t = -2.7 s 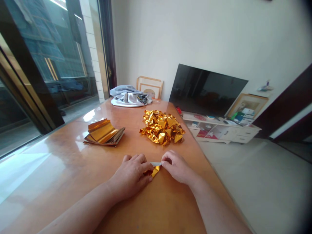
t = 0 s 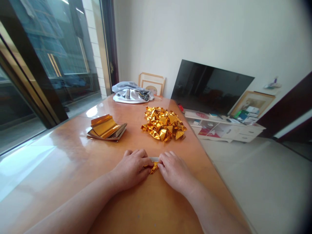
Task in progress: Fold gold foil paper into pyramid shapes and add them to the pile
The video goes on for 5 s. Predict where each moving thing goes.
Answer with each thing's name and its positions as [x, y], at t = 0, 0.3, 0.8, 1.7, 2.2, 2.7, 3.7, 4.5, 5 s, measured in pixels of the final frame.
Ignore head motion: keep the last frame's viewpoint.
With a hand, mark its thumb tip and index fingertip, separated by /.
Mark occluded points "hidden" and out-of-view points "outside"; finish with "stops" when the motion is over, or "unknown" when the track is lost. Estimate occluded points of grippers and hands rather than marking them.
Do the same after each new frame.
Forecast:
left hand: [151, 169]/[153, 168] [151, 170]/[153, 169] [151, 170]/[153, 169] [151, 170]/[153, 168] [153, 169]/[152, 168] [152, 170]/[152, 167] [149, 165]/[150, 167] [148, 165]/[146, 166] [144, 164]/[144, 162]
right hand: [161, 164]/[161, 166] [158, 168]/[159, 171] [156, 172]/[158, 174] [160, 166]/[165, 166] [166, 160]/[168, 161] [161, 163]/[166, 162] [157, 162]/[157, 161] [161, 165]/[160, 168] [160, 163]/[159, 164]

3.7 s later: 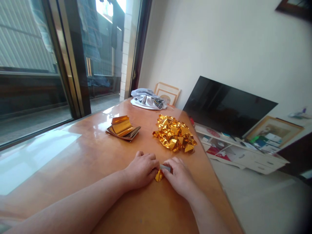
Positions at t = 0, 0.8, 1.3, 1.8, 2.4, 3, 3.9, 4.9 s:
gold foil paper piece: [160, 174] [159, 174] [158, 174] [157, 174] [159, 172] [159, 171] [162, 160] [174, 152]
left hand: [158, 170]/[157, 173] [155, 171]/[154, 171] [152, 169]/[152, 167] [153, 169]/[152, 166] [155, 169]/[153, 168] [160, 168]/[158, 173] [157, 153]/[159, 152] [171, 145]/[169, 148]
right hand: [164, 170]/[165, 169] [168, 174]/[167, 177] [167, 172]/[166, 172] [167, 172]/[166, 172] [168, 172]/[166, 169] [165, 169]/[165, 174] [175, 157]/[172, 165] [186, 150]/[183, 158]

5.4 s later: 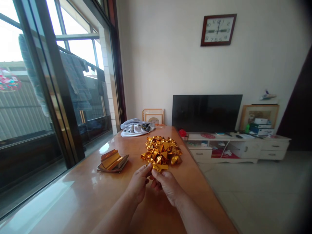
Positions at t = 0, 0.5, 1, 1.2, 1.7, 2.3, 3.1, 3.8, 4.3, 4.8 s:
gold foil paper piece: [158, 168] [156, 168] [155, 167] [153, 167] [150, 167] [144, 166] [156, 173] [156, 176] stops
left hand: [152, 165]/[152, 172] [150, 164]/[151, 171] [150, 164]/[151, 170] [148, 163]/[149, 168] [145, 162]/[146, 166] [141, 163]/[141, 164] [156, 168]/[157, 175] [154, 170]/[155, 172] [156, 171]/[156, 173] [156, 171]/[153, 172]
right hand: [155, 169]/[151, 179] [151, 171]/[149, 180] [151, 171]/[149, 181] [149, 175]/[150, 183] [151, 176]/[150, 182] [151, 177]/[150, 183] [161, 168]/[160, 165] [160, 171]/[159, 171] [158, 172]/[158, 174] [157, 173]/[157, 177]

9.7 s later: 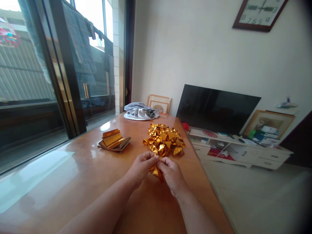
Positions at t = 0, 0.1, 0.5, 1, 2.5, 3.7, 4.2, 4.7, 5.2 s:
gold foil paper piece: [156, 171] [156, 171] [156, 169] [156, 168] [158, 163] [157, 171] [158, 169] [157, 161] [159, 161]
left hand: [159, 157]/[158, 162] [159, 157]/[158, 162] [157, 156]/[157, 162] [157, 156]/[156, 163] [157, 154]/[155, 161] [159, 165]/[160, 167] [160, 162]/[159, 169] [158, 156]/[157, 163] [159, 158]/[159, 164]
right hand: [157, 160]/[158, 166] [157, 160]/[159, 166] [158, 160]/[159, 166] [159, 161]/[159, 165] [162, 161]/[164, 166] [160, 166]/[164, 173] [163, 159]/[164, 168] [163, 159]/[163, 161] [164, 159]/[163, 162]

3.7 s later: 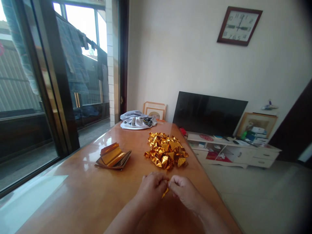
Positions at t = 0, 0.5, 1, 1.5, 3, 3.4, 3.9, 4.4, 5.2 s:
gold foil paper piece: [166, 190] [166, 187] [164, 177] [166, 177] [167, 178] [167, 179] [167, 179] [167, 180] [169, 181]
left hand: [167, 182]/[168, 184] [168, 179]/[167, 186] [164, 173]/[164, 179] [166, 174]/[166, 180] [167, 176]/[166, 183] [167, 175]/[167, 181] [168, 175]/[168, 179] [168, 175]/[167, 181] [172, 177]/[170, 183]
right hand: [168, 183]/[173, 191] [171, 175]/[173, 185] [171, 176]/[170, 177] [172, 175]/[171, 178] [172, 174]/[172, 177] [172, 173]/[172, 172] [172, 174]/[171, 174] [172, 172]/[171, 174] [176, 169]/[175, 179]

